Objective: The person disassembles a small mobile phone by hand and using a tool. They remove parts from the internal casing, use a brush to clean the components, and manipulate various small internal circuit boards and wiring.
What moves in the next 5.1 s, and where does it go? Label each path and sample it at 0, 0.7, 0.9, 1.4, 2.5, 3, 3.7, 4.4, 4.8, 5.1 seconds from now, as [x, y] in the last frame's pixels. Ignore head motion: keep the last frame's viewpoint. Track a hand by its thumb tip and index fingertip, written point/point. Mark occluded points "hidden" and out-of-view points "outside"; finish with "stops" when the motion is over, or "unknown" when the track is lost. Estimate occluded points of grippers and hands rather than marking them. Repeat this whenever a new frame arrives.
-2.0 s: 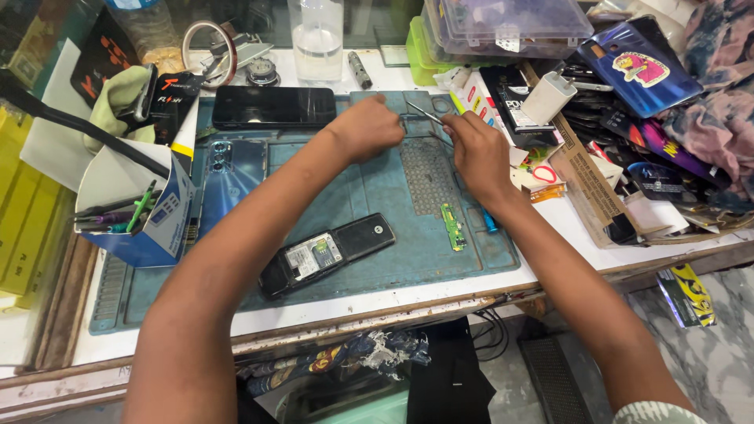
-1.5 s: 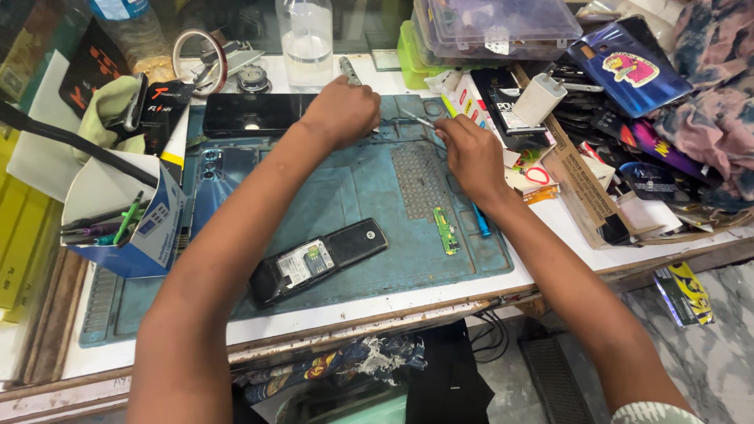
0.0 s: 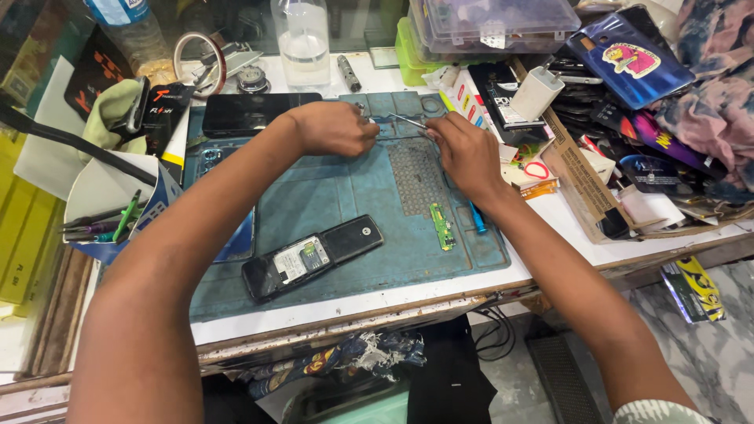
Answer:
orange-handled screwdriver: [418, 125] [417, 127] [418, 127] [421, 125] [427, 129] [427, 126] [430, 124] [435, 161] [439, 178] [476, 157]
left hand: [351, 141]/[350, 137] [351, 139]/[348, 136] [347, 141]/[347, 141] [354, 138]/[353, 136] [359, 139]/[359, 141] [369, 131]/[357, 122] [412, 174]/[409, 175] [347, 186]/[354, 178] [317, 200]/[305, 193] [199, 208]/[192, 195]
right hand: [429, 133]/[429, 127] [427, 133]/[427, 129] [429, 133]/[427, 128] [430, 131]/[431, 127] [439, 136]/[438, 128] [439, 130]/[439, 126] [445, 128]/[446, 126] [441, 174]/[449, 167] [449, 180]/[454, 172] [482, 159]/[482, 150]

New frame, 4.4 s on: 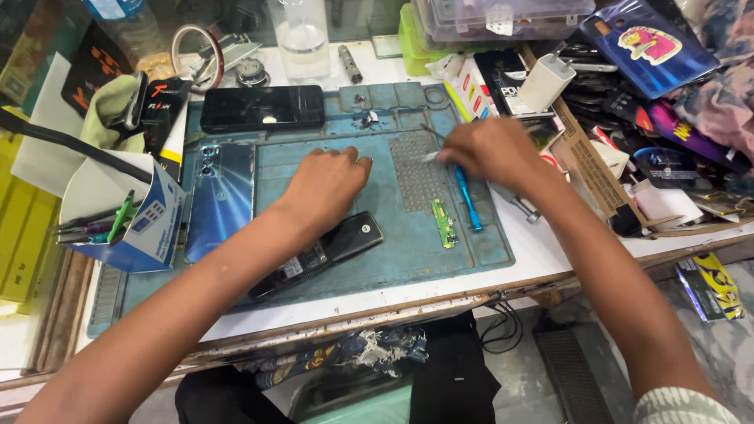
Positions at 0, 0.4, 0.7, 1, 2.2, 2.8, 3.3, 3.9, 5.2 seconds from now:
black cleaning brush: [71, 143] [71, 143] [70, 142] [155, 150] [434, 175] [436, 148] [450, 186] [453, 138] [527, 133]
blue screwdriver: [467, 197] [467, 197] [467, 197] [467, 197] [467, 197] [467, 197] [467, 197] [467, 197] [518, 147]
orange-handled screwdriver: [436, 155] [440, 173] [478, 151] [473, 140] stops
curved metal tweezers: [435, 134] [435, 134] [435, 134] [435, 134] [435, 134] [435, 134] [435, 134] hidden [453, 146]
left hand: [345, 183]/[352, 174] [312, 198]/[300, 191] [189, 209]/[182, 196] [46, 140]/[60, 109] [394, 182]/[411, 147] [447, 293]/[424, 238] [439, 298]/[422, 253] [369, 191]/[380, 154] [425, 148]/[429, 132]
right hand: [441, 169]/[450, 161] [450, 175]/[455, 166] [484, 153]/[484, 143] [508, 149]/[514, 140] [443, 193]/[446, 170] [441, 157]/[460, 152] [450, 179]/[457, 172] [453, 156]/[468, 148] [518, 174]/[530, 149]

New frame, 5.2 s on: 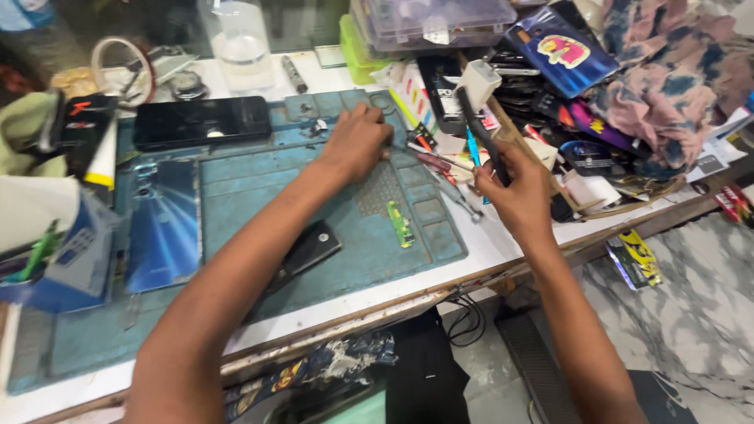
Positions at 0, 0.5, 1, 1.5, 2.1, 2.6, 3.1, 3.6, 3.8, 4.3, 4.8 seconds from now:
black cleaning brush: [481, 133] [498, 133] [498, 137] [485, 182] [494, 178] [491, 195] [440, 264] [438, 200] [431, 226] [439, 219] [416, 162]
small green circuit board: [399, 224] [399, 224] [399, 224] [399, 224] [399, 224] [403, 220] [399, 208] [283, 213] [271, 232] [268, 242] [261, 228]
blue screwdriver: [474, 147] [492, 145] [487, 148] [494, 171] [465, 182] stops
curved metal tweezers: [412, 150] [425, 151] [456, 147] [460, 156] [474, 165] [487, 173] [487, 173] [487, 173] [487, 173] hidden hidden
left hand: [385, 153]/[388, 137] [388, 147]/[391, 143] [433, 132]/[442, 124] [431, 165]/[443, 103] [441, 175]/[435, 97] [401, 234]/[386, 195] [392, 200]/[376, 181] [274, 213]/[275, 206] [255, 240]/[256, 233] [255, 250]/[256, 241] [250, 240]/[245, 227]
right hand: [476, 173]/[484, 148] [497, 168]/[498, 154] [494, 158]/[504, 139] [496, 191]/[501, 172] [491, 193]/[510, 178] [500, 208]/[507, 199] [457, 266]/[456, 252] [448, 223]/[448, 211] [449, 222]/[449, 211] [455, 208]/[450, 198] [433, 171]/[431, 161]

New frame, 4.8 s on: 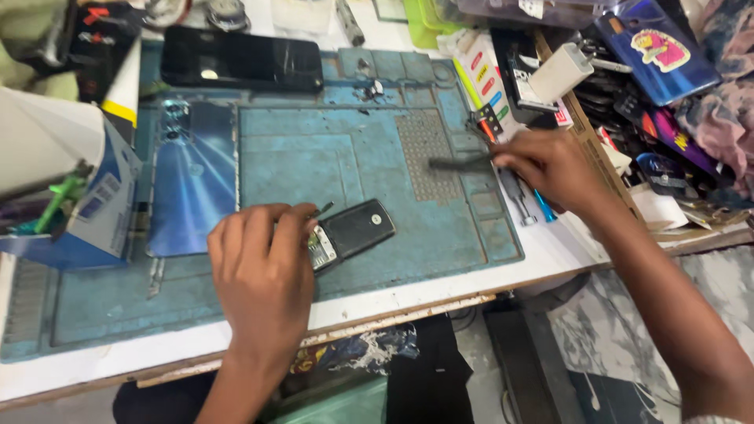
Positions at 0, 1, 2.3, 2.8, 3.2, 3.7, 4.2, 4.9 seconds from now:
black cleaning brush: [481, 163] [467, 126] [471, 157] [437, 205] [468, 158] [410, 118] [363, 139] [424, 112]
small green circuit board: [322, 212] [330, 223] [299, 219] stops
left hand: [309, 225]/[308, 210] [318, 236]/[318, 220] [381, 259]/[367, 210] [378, 275]/[360, 244] [386, 282]/[363, 230] [368, 225]/[335, 204] [295, 152]/[298, 138] [329, 140]/[323, 109]
right hand: [499, 175]/[497, 164] [480, 148]/[478, 135] [471, 179]/[468, 158] [456, 208]/[452, 189] [477, 187]/[474, 172] [418, 144]/[416, 129] [389, 151]/[378, 128] [436, 138]/[423, 117]

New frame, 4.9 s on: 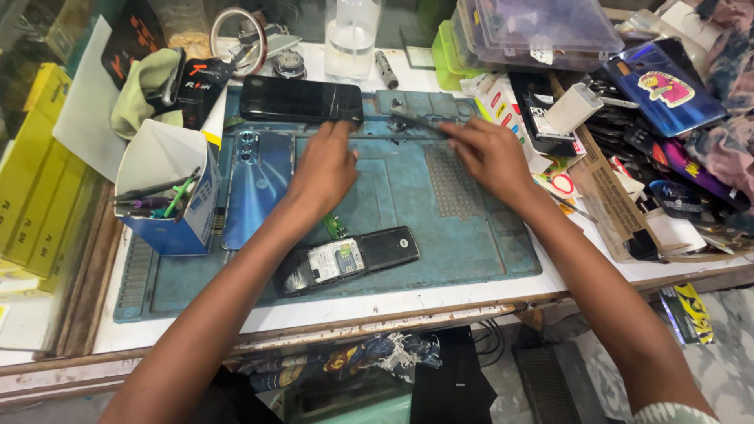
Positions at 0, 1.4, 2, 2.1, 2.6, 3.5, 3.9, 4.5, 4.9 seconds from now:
black cleaning brush: [436, 128] [436, 141] [444, 134] [444, 153] [460, 121] [578, 152] hidden hidden hidden
left hand: [355, 153]/[350, 128] [354, 150]/[321, 89] [359, 155]/[326, 90] [358, 154]/[324, 90] [363, 155]/[335, 99] [369, 114]/[360, 110] [317, 107]/[307, 85] [303, 68]/[288, 55] [322, 101]/[303, 87]
right hand: [447, 151]/[435, 133] [453, 151]/[442, 133] [462, 149]/[451, 131] [460, 159]/[447, 142] [476, 137]/[468, 117] [552, 143]/[538, 150] [750, 114]/[706, 110] [584, 137]/[563, 134] [568, 162]/[550, 151]

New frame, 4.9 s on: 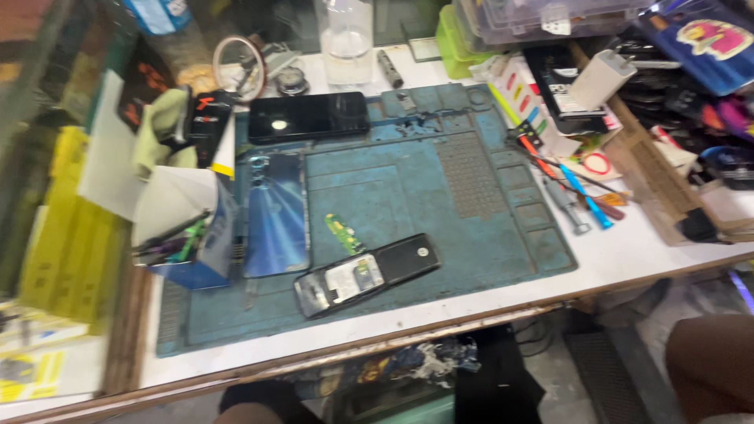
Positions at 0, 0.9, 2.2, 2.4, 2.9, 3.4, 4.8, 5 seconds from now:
black cleaning brush: hidden [454, 135] [449, 143] [448, 137] [468, 117] [472, 124] [479, 151] [485, 130]
left hand: [287, 142]/[270, 128] [392, 186]/[375, 180] [388, 193]/[378, 182] [388, 193]/[378, 181] [390, 193]/[378, 181] stops
right hand: [576, 155]/[557, 144] [465, 143]/[471, 133] [465, 148]/[467, 135] [462, 145]/[464, 133] [478, 133]/[484, 122] [482, 137]/[488, 125] [493, 159]/[499, 149] [498, 148]/[502, 139]

